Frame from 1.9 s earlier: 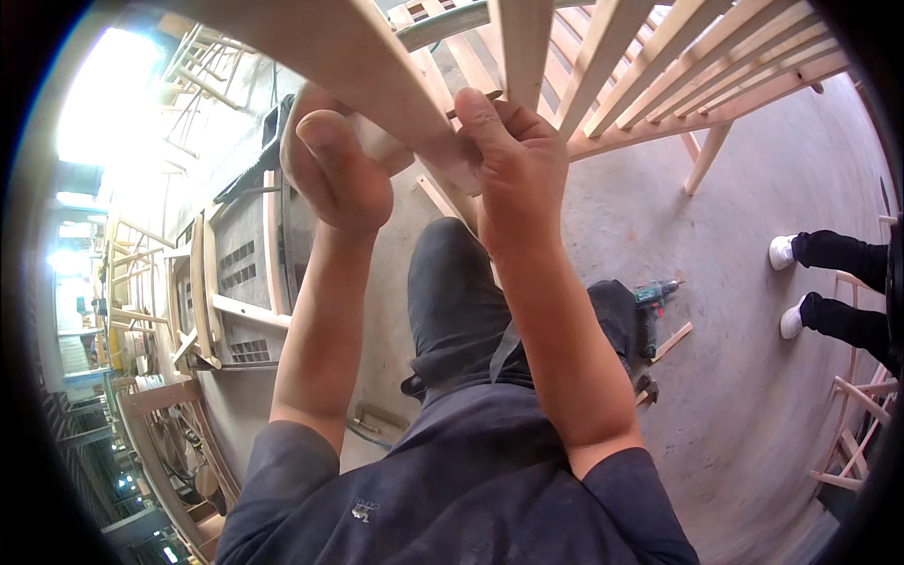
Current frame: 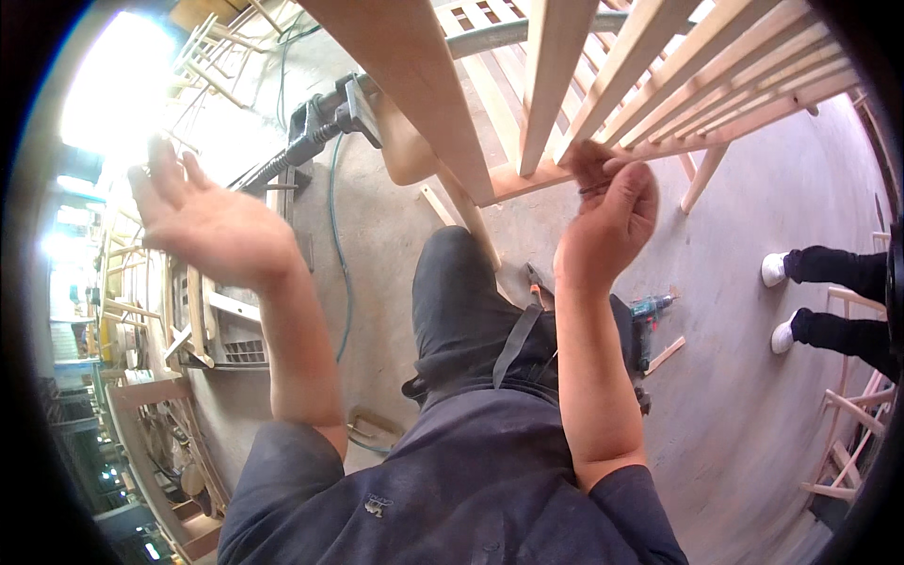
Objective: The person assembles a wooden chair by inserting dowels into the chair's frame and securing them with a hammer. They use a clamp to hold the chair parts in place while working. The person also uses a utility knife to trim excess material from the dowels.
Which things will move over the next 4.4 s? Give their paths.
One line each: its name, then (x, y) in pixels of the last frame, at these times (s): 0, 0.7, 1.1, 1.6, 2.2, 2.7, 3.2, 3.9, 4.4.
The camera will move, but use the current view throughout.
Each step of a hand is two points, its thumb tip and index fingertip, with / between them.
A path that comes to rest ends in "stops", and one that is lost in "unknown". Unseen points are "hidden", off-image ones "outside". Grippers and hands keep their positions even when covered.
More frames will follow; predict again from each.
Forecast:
slatted wooden chair: (593, 92) (580, 51) (596, 42) (584, 50) (569, 41) (577, 52) (559, 63) (565, 86) (573, 91)
metal pipe clamp: (332, 116) (318, 110) (319, 77) (329, 107) stops
long dark screw: (593, 188) (588, 76) (595, 71) (579, 71) (579, 74) hidden hidden (522, 144) (492, 124)
left hand: (143, 247)/(138, 163) (250, 161)/(272, 148) (243, 112)/(268, 106) (418, 126)/(448, 122) (317, 201)/(365, 193) (418, 126)/(455, 139) (408, 136)/(435, 143) (387, 126)/(458, 95) (385, 125)/(456, 97)
right hand: (642, 165)/(607, 167) (663, 43)/(610, 43) (647, 31)/(602, 44) (635, 25)/(587, 43) (652, 28)/(602, 30) (635, 27)/(593, 42) (622, 33)/(592, 33) (566, 131)/(546, 128) (511, 101)/(502, 119)

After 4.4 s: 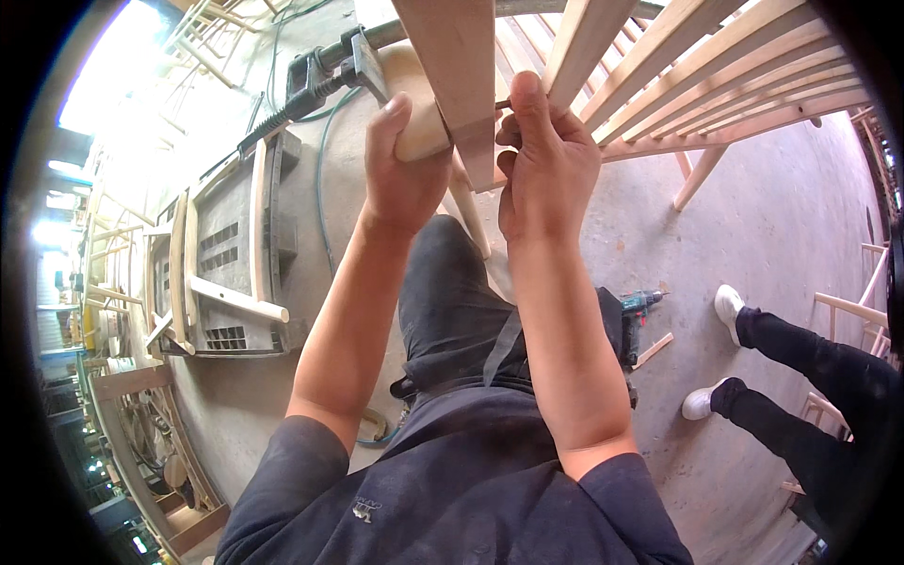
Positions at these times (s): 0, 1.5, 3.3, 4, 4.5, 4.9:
slatted wooden chair: (586, 78) (587, 81) (604, 70) (482, 174) (622, 95) (603, 95)
long dark screw: (504, 103) (537, 95) hidden hidden (607, 286) (561, 284)
left hand: (388, 97)/(464, 74) (414, 107)/(455, 80) (382, 89)/(488, 89) (384, 122)/(492, 90) (418, 176)/(454, 88) (361, 169)/(410, 74)
right hand: (529, 80)/(514, 99) (518, 83)/(506, 77) (274, 344)/(290, 349) (293, 131)/(292, 110) (621, 281)/(619, 279) (570, 285)/(570, 276)

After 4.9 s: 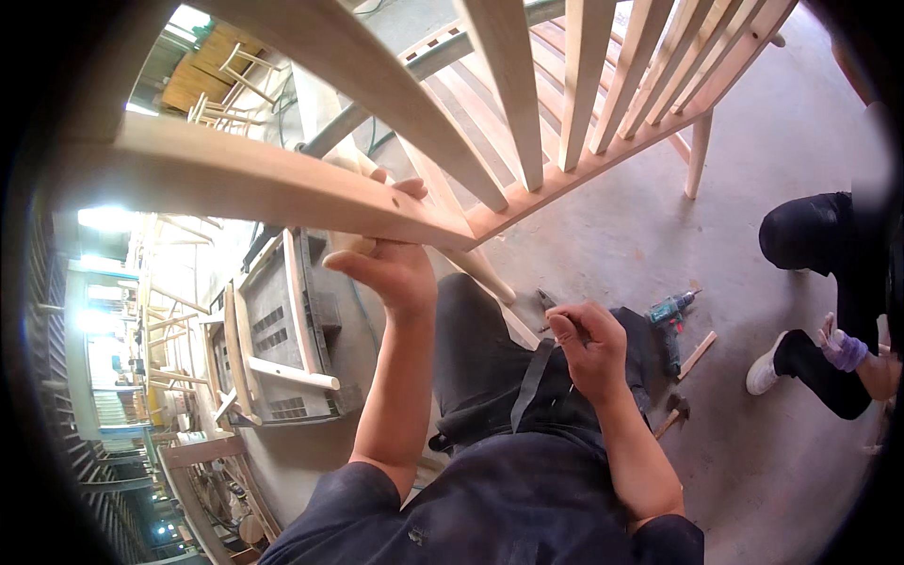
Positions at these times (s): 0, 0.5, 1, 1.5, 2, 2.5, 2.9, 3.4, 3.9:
slatted wooden chair: (523, 127) (508, 121) (483, 102) (472, 101) (479, 102) (472, 103) (474, 103) (477, 103) (468, 104)
long dark screw: (548, 322) (479, 256) (431, 189) (436, 187) (426, 189) (423, 188) (429, 177) (440, 171) (450, 196)
left hand: (320, 274)/(348, 175) (306, 268)/(363, 173) (356, 228)/(396, 187) (351, 232)/(387, 189) (350, 234)/(385, 188) (348, 235)/(381, 184) (349, 237)/(381, 191) (351, 236)/(380, 187) (350, 232)/(380, 206)
right hand: (556, 322)/(556, 313) (521, 243)/(504, 247) (440, 167)/(436, 180) (445, 162)/(442, 179) (428, 173)/(427, 175) (423, 169)/(422, 163) (428, 181)/(431, 167) (421, 178)/(424, 166) (465, 190)/(468, 177)

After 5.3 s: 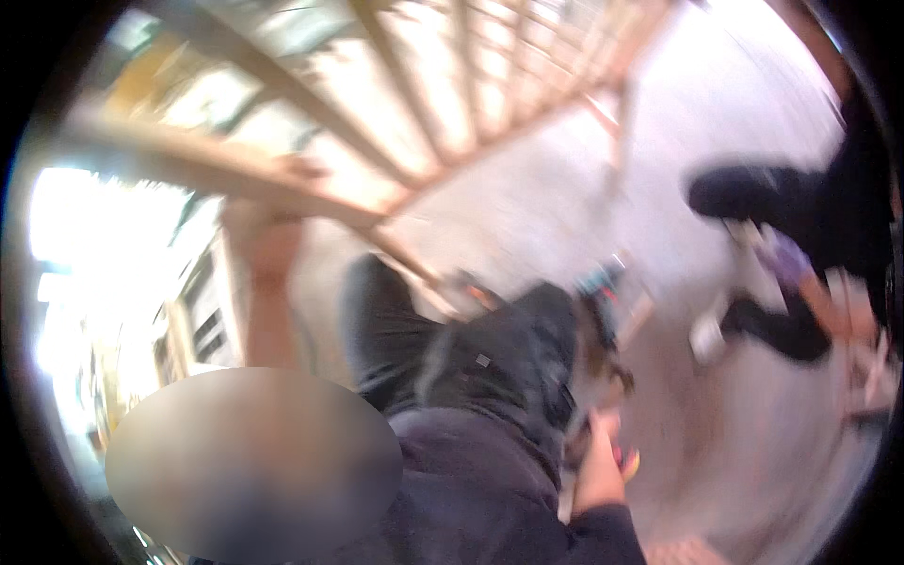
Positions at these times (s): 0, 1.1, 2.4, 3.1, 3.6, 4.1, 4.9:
slatted wooden chair: (424, 113) (447, 52) (452, 76) (439, 92) (440, 124) (427, 125) (396, 118)
claw hammer with wooden handle: (616, 388) (261, 349) (267, 338) (274, 319) (617, 333) (623, 377) (612, 381)
left hand: (257, 193)/(287, 162) (287, 175)/(323, 148) (259, 184)/(323, 137) (256, 183)/(314, 141) (270, 183)/(316, 152) (245, 204)/(297, 154) (250, 244)/(308, 170)
right hand: (589, 408)/(599, 411) (310, 384)/(317, 355) (308, 386)/(314, 353) (332, 362)/(338, 332) (605, 365)/(616, 364) (590, 372)/(604, 360) (521, 261)/(519, 254)

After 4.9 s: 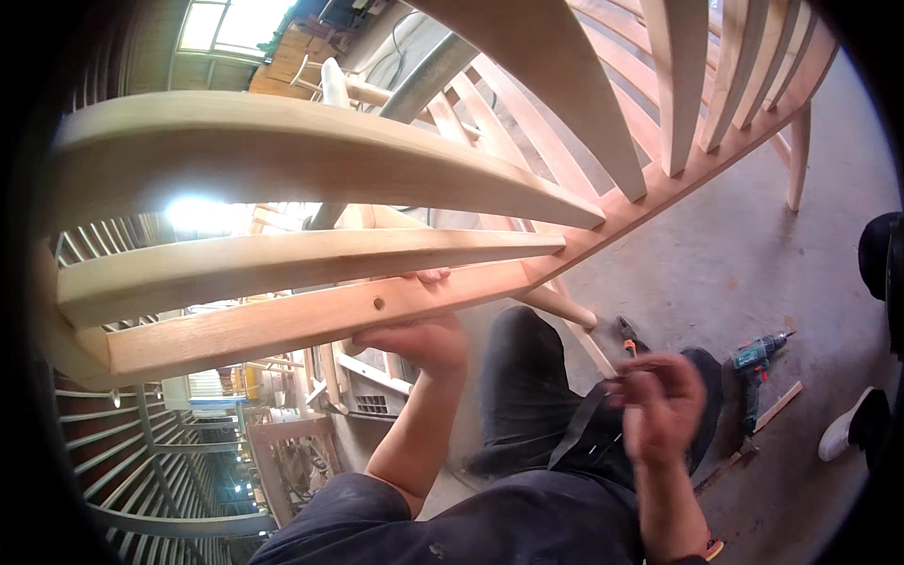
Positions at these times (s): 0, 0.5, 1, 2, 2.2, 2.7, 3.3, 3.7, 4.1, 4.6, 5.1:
slatted wooden chair: (494, 191) (496, 208) (492, 200) (488, 194) (492, 191) (452, 220) (516, 119) (586, 80) (309, 174) outside outside
metal pipe clamp: (403, 99) (403, 99) (403, 99) (403, 99) (403, 99) (403, 99) (403, 99) (403, 99) (403, 99) (270, 12) outside
long dark screw: (610, 379) (394, 301) (398, 297) (394, 302) (400, 296) (453, 309) hidden hidden hidden hidden hidden
left hand: (344, 359)/(399, 269) (341, 356)/(391, 280) (350, 349)/(402, 274) (356, 337)/(408, 272) (356, 334)/(408, 270) (374, 335)/(431, 267) (500, 267)/(477, 253) (532, 256)/(514, 234) (483, 245)/(467, 232) (409, 113)/(381, 83) (157, 281)/(152, 227)
right hand: (645, 371)/(646, 357) (421, 310)/(414, 289) (401, 313)/(407, 291) (413, 308)/(413, 290) (429, 301)/(427, 281) (464, 309)/(456, 289) (670, 402)/(658, 379) unknown

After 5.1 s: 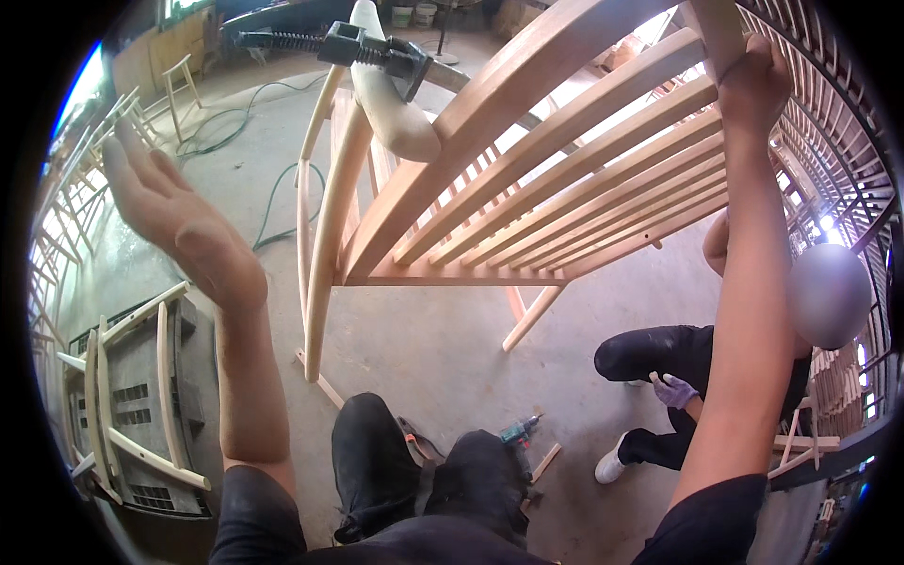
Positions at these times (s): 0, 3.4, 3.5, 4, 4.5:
slatted wooden chair: (530, 191) (445, 247) (425, 249) (370, 255) (338, 271)
metal pipe clamp: (374, 54) (434, 193) (434, 193) (434, 193) hidden
left hand: (186, 218)/(148, 128) (259, 231)/(264, 217) (253, 235)/(258, 226) (242, 236)/(248, 251) (214, 252)/(225, 268)
right hand: (754, 43)/(731, 39) (538, 148)/(544, 128) (526, 158)/(535, 139) (428, 325)/(436, 312) (381, 373)/(383, 360)

